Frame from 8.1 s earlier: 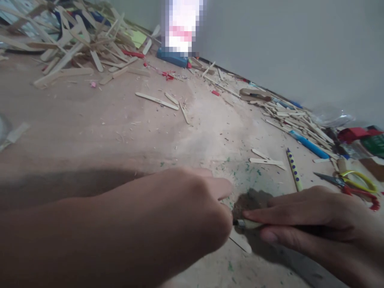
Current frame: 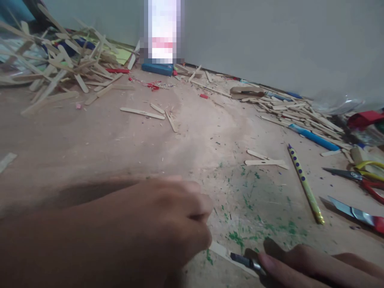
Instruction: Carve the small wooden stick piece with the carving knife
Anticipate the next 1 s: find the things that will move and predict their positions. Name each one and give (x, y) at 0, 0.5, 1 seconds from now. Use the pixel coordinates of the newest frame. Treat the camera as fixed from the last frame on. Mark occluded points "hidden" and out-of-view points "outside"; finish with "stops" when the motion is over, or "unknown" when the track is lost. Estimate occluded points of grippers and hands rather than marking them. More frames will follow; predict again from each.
small flat wooden stick piece: (223, 253) (213, 243) (206, 235)

